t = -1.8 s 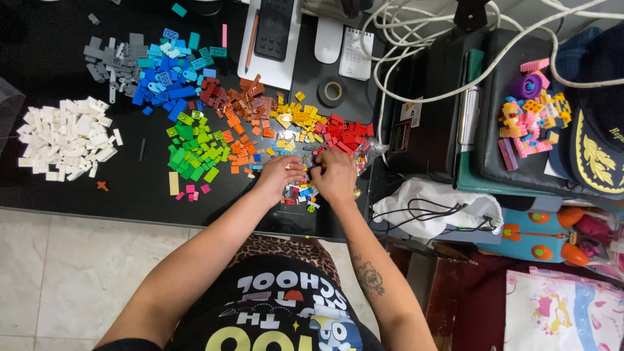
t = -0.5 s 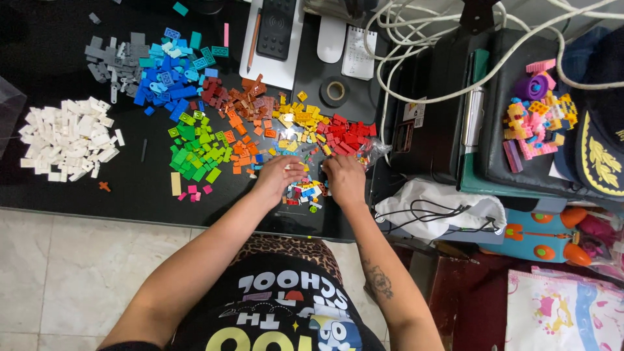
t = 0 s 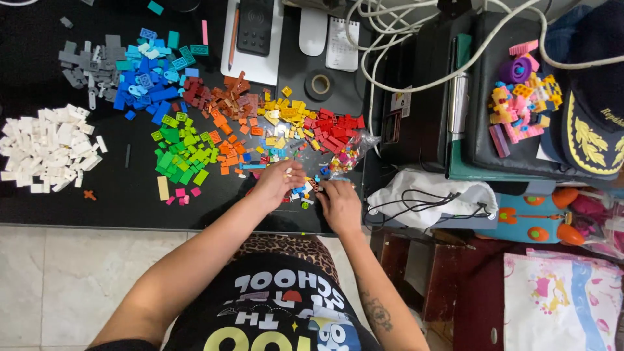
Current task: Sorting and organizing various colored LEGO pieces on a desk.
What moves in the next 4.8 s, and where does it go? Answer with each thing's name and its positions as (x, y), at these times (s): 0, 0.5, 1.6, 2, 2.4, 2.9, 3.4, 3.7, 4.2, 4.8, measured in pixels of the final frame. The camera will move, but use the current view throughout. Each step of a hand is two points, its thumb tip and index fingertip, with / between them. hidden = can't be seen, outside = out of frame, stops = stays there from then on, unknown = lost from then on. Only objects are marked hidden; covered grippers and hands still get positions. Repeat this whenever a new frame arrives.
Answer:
handful of tiny white and cream LEGO pieces: (289, 174) (252, 171) (248, 179) (247, 185) (245, 184) (272, 197) (270, 196) (263, 198) (262, 214) (286, 184)
left hand: (289, 160)/(298, 167) (251, 159)/(263, 164) (246, 166)/(257, 172) (244, 172)/(256, 176) (243, 171)/(254, 175) (274, 183)/(284, 191) (272, 183)/(281, 190) (264, 186)/(274, 191) (260, 201)/(271, 203) (286, 171)/(294, 167)
right hand: (318, 194)/(322, 184) (312, 172)/(316, 165) (312, 190)/(312, 181) (286, 187)/(288, 176) (304, 174)/(306, 165) (311, 182)/(318, 176) (321, 185)/(324, 176) (310, 185)/(304, 169) (311, 182)/(312, 173) (307, 167)/(309, 163)

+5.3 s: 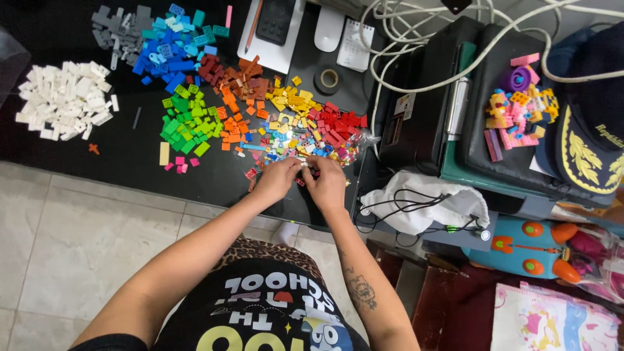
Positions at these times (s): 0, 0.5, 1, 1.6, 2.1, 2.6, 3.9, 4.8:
left hand: (299, 165)/(298, 163) (299, 165)/(298, 165) (298, 160)/(299, 157) (297, 167)/(299, 156) (292, 157)/(296, 149) (293, 160)/(295, 154) (294, 156)/(300, 147) (295, 158)/(299, 147)
right hand: (305, 168)/(309, 162) (306, 168)/(310, 164) (314, 163)/(308, 158) (306, 157)/(301, 162) (313, 154)/(301, 155) (306, 150)/(300, 159) stops

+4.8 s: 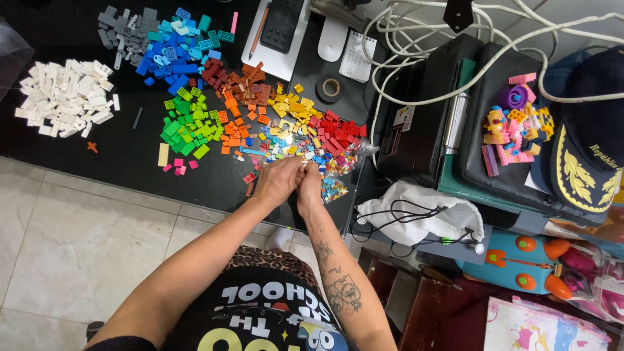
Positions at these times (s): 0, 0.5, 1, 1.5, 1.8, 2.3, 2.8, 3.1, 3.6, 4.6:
handful of tiny white and cream LEGO pieces: hidden (314, 180) (299, 173) (284, 165) (290, 168) hidden hidden hidden hidden hidden
left hand: (296, 169)/(300, 159) (289, 169)/(294, 160) (282, 156)/(289, 158) (282, 153)/(290, 153) (290, 156)/(296, 159) (334, 140)/(337, 141) (353, 142)/(358, 138) (360, 140)/(362, 147) (357, 138)/(359, 143) (267, 157)/(265, 148)
right hand: (308, 163)/(303, 172) (316, 172)/(311, 178) (283, 174)/(283, 156) (295, 175)/(285, 152) (333, 143)/(346, 135) (370, 151)/(380, 150) (363, 154)/(361, 153) (364, 153)/(360, 153) (364, 152)/(363, 151) (315, 163)/(321, 145)

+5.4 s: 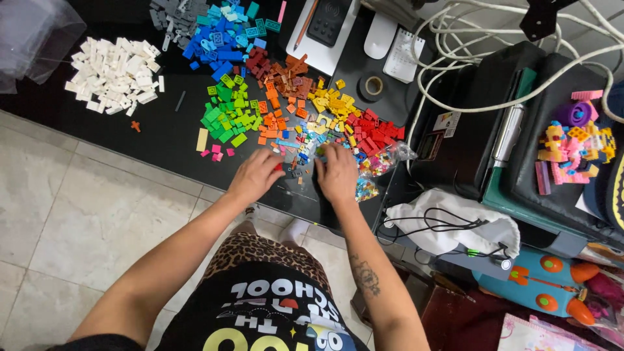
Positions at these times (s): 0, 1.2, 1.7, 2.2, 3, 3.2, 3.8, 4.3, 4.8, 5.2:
long light blue LEGO plate: (288, 144) (288, 144) (269, 145) hidden hidden hidden hidden hidden hidden hidden
left hand: (283, 173)/(281, 160) (245, 106)/(237, 93) (280, 176)/(276, 161) (221, 89)/(223, 91) (305, 147)/(304, 148) (298, 88)/(299, 88) (260, 134)/(256, 116) (264, 140)/(271, 125) (294, 139)/(293, 134) (297, 137)/(297, 131)
right hand: (316, 159)/(323, 146) (310, 170)/(321, 156) (303, 153)/(308, 149) (307, 158)/(313, 146) (314, 157)/(317, 150) (319, 168)/(324, 157) (307, 136)/(310, 129) (310, 134)/(320, 134) (346, 112)/(347, 106) (321, 140)/(325, 133)

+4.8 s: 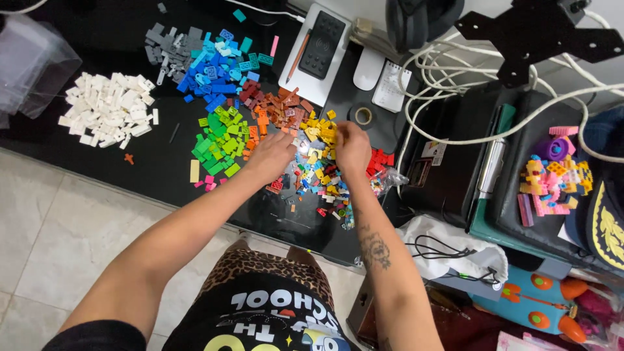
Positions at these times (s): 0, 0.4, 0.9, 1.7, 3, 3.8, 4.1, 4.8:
small yellow LEGO piece: hidden (319, 160) (435, 201) (392, 208) hidden hidden hidden hidden
left hand: (290, 158)/(289, 153) (293, 157)/(293, 150) (436, 201)/(454, 194) (394, 212)/(400, 202) (291, 176)/(293, 167) (286, 164)/(295, 167) (283, 160)/(290, 163) (282, 161)/(289, 164)
right hand: (339, 132)/(340, 126) (317, 159)/(320, 152) (423, 204)/(430, 194) (388, 211)/(390, 203) (318, 182)/(318, 173) (297, 179)/(298, 170) (311, 157)/(310, 154) (304, 150)/(305, 144)

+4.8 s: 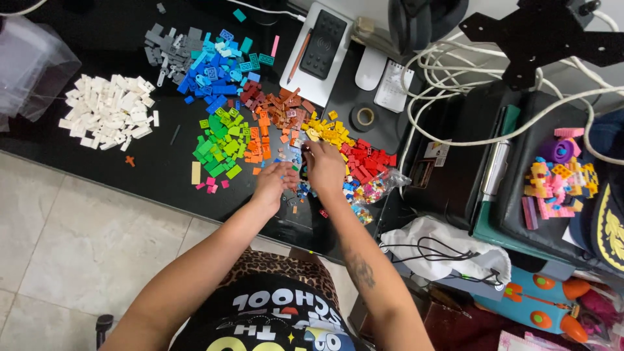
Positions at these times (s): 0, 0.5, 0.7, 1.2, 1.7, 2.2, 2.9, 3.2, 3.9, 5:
handful of tiny blue and white LEGO pieces: (284, 178) (282, 176) (282, 176) (280, 173) (270, 180) (271, 184) (267, 181) (268, 176) (254, 187) (263, 186)
left hand: (284, 163)/(291, 166) (270, 167)/(275, 161) (266, 166)/(272, 159) (279, 160)/(285, 158) (271, 165)/(279, 166) (272, 170)/(282, 173) (269, 166)/(277, 168) (268, 163)/(276, 164) (253, 174)/(262, 177) (261, 174)/(271, 176)
right hand: (306, 153)/(307, 147) (298, 157)/(300, 145) (302, 154)/(307, 150) (289, 169)/(292, 161) (296, 167)/(293, 161) (304, 171)/(304, 163) (298, 169)/(296, 163) (285, 159)/(287, 155) (315, 170)/(318, 163) (284, 171)/(285, 168)

